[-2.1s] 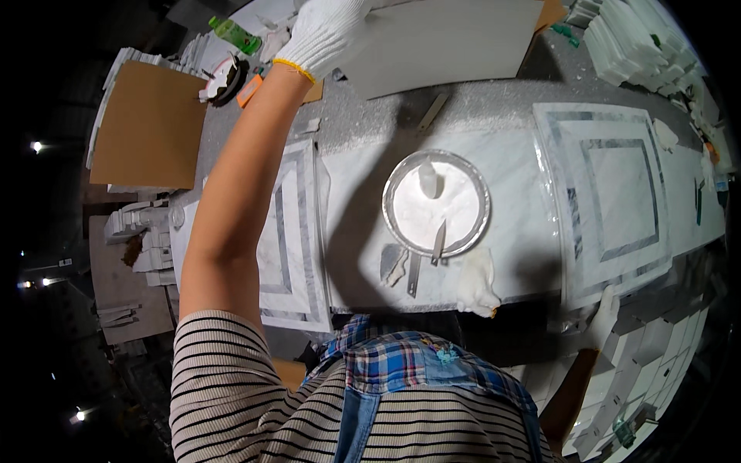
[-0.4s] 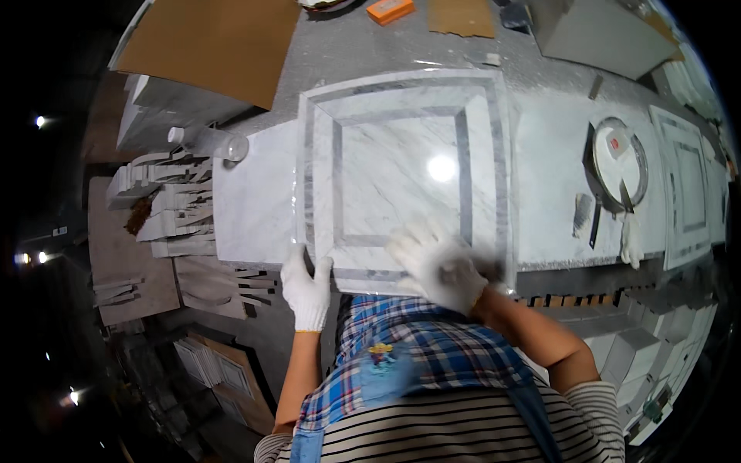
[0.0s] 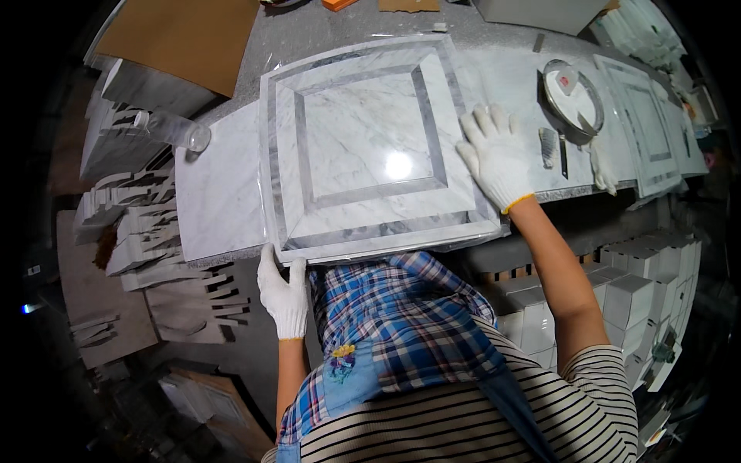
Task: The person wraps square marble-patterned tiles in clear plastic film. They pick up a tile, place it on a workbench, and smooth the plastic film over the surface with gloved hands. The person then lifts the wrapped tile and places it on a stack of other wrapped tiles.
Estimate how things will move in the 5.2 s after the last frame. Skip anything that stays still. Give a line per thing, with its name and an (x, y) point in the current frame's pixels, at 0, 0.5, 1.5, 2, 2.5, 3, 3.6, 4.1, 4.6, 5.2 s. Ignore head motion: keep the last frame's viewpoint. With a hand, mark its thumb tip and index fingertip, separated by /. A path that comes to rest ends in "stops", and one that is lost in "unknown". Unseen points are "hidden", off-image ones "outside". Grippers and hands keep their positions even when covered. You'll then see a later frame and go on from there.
square white marble tile with grey borders: (368, 137) (368, 137) (368, 137) (368, 137) (363, 131) (362, 136) (362, 140) (355, 152) stops
left hand: (298, 261)/(267, 245) (308, 269)/(296, 258) (271, 245)/(284, 240) (315, 248)/(335, 246) (326, 248)/(337, 241) (324, 247)/(337, 240) (314, 246)/(324, 241) (316, 258)/(325, 247) (325, 259)/(335, 250) (326, 261)/(332, 251)
right hand: (463, 147)/(468, 117) (463, 238)/(464, 202) (441, 262)/(451, 227) (495, 234)/(502, 216) (489, 227)/(483, 219) (495, 224)/(486, 218) (476, 240)/(467, 241) (456, 267)/(451, 267) (461, 265)/(457, 254) (429, 258)/(419, 251)

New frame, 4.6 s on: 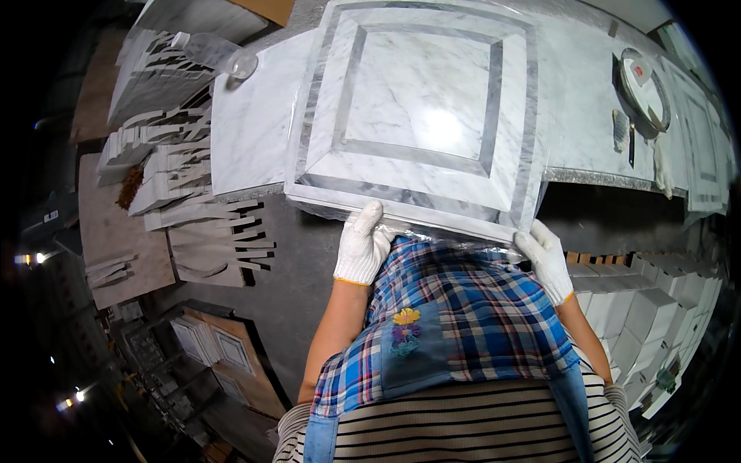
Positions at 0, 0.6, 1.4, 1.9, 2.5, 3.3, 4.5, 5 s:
square white marble tile with grey borders: (421, 93) (425, 92) (420, 92) (422, 92) (421, 91) (424, 92) (408, 99) (405, 99)
small translucent squeeze bottle: (640, 71) (640, 71) (640, 71) (640, 71) (640, 71) (642, 68) (394, 172) (392, 178)
left hand: (374, 204)/(385, 196) (374, 206)/(381, 197) (383, 203)/(394, 199) (382, 210)/(388, 204) (367, 203)/(377, 199) (351, 215)/(367, 208) (319, 190)/(329, 179) (322, 189)/(327, 177)
right hand: (519, 234)/(514, 223) (491, 219)/(483, 210) (486, 216)/(468, 203) (564, 192)/(565, 173) (661, 118)/(666, 111) (635, 70)/(641, 73) (406, 185)/(400, 158) (403, 189)/(399, 163)

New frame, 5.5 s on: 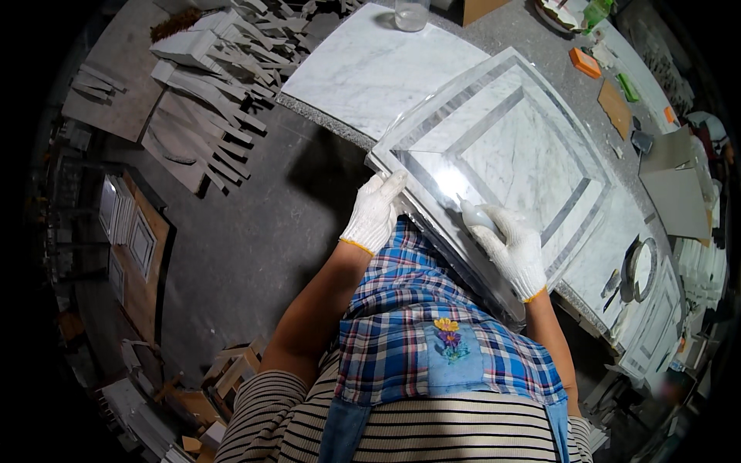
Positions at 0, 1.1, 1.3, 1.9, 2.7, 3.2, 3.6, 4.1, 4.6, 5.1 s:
square white marble tile with grey borders: (519, 167) (497, 157) (495, 146) (492, 142) (510, 158) (523, 162) (518, 166) stops
small translucent squeeze bottle: (476, 216) (475, 212) (470, 208) (465, 196) (493, 225) (471, 217) (452, 193) (435, 180) stops
left hand: (400, 173)/(407, 167) (371, 179)/(395, 178) (372, 174)/(390, 174) (379, 164)/(394, 166) (390, 190)/(410, 192) (382, 188)/(398, 192) (381, 152)/(393, 156) stops
right hand: (477, 230)/(481, 210) (465, 225)/(471, 208) (463, 221)/(470, 203) (457, 212)/(466, 193) (470, 229)/(470, 213) (474, 228)/(481, 207) (458, 203)/(463, 185) (444, 186)/(450, 174) stops

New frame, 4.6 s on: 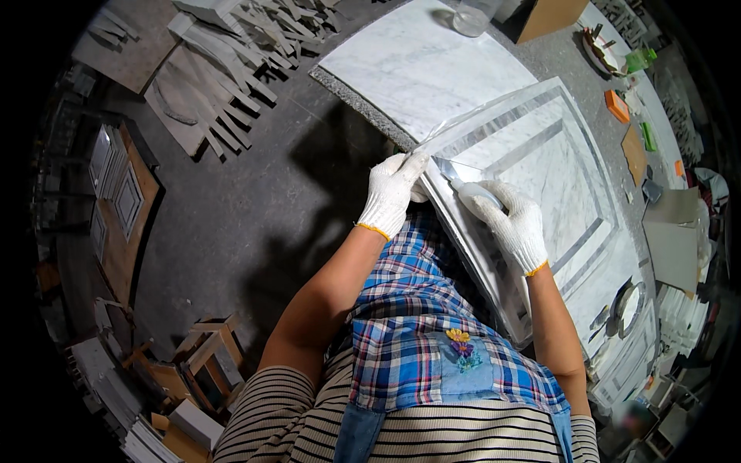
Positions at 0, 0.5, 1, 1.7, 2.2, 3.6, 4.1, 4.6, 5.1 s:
small translucent squeeze bottle: (476, 196) (477, 197) (477, 199) (479, 206) (483, 212) (496, 239) (499, 247) (502, 254) (506, 262)
right hand: (477, 201)/(480, 189) (478, 201)/(483, 189) (478, 202)/(482, 192) (482, 210)/(486, 199) (486, 217)/(489, 207) (497, 243)/(498, 230) unknown

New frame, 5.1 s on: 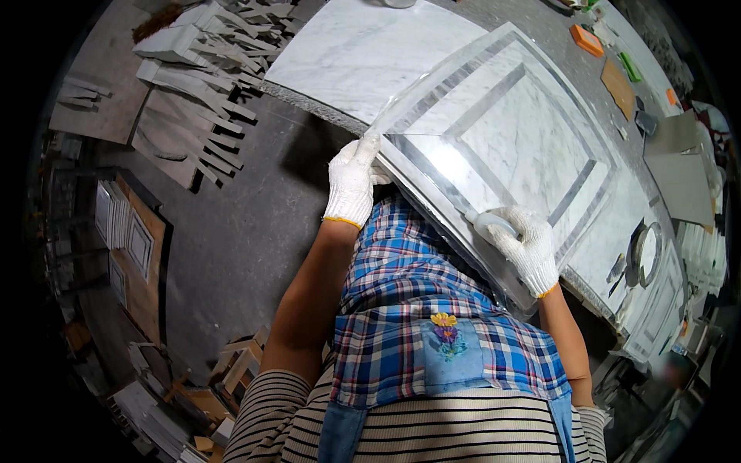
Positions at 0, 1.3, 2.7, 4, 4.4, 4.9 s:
small translucent squeeze bottle: (491, 226) (515, 260) (538, 292) (561, 307) (560, 300) (557, 295)
left hand: (371, 137)/(382, 138) (369, 135)/(379, 134) (353, 141)/(369, 141) (470, 261)/(466, 271) stops
right hand: (490, 230)/(493, 216) (513, 263)/(514, 249) (528, 295)/(531, 281) (546, 306)/(546, 294) (550, 298)/(547, 285) (547, 293)/(545, 280)

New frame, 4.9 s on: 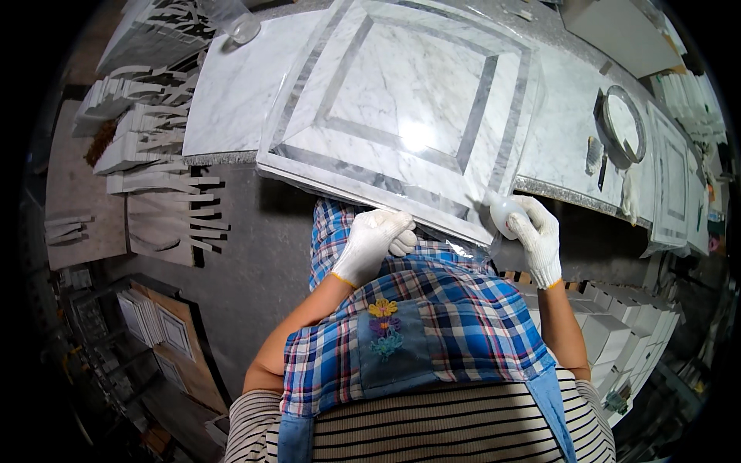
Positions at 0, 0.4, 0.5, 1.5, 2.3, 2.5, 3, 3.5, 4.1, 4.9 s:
square white marble tile with grey borders: (411, 88) (410, 88) (410, 87) (411, 85) (401, 90) (404, 89) (414, 88) (419, 92) (459, 107) (434, 98)
small translucent squeeze bottle: (506, 214) (515, 207) (517, 205) (569, 153) stops
left hand: (407, 217)/(407, 232) (409, 216)/(414, 232) (411, 217)/(414, 232) (406, 213)/(412, 222) (416, 212)/(421, 221) (418, 211)/(423, 222) (412, 219)/(416, 233) (420, 225)/(426, 226) (432, 240)/(456, 234) (429, 236)/(434, 228)
right hand: (509, 217)/(505, 205) (520, 209)/(515, 195) (523, 207)/(517, 193) (568, 157)/(576, 155) (575, 168)/(588, 153) (576, 181)/(588, 170) (521, 196)/(514, 195) (525, 199)/(512, 198) (544, 214)/(535, 207) (530, 205)/(519, 202)

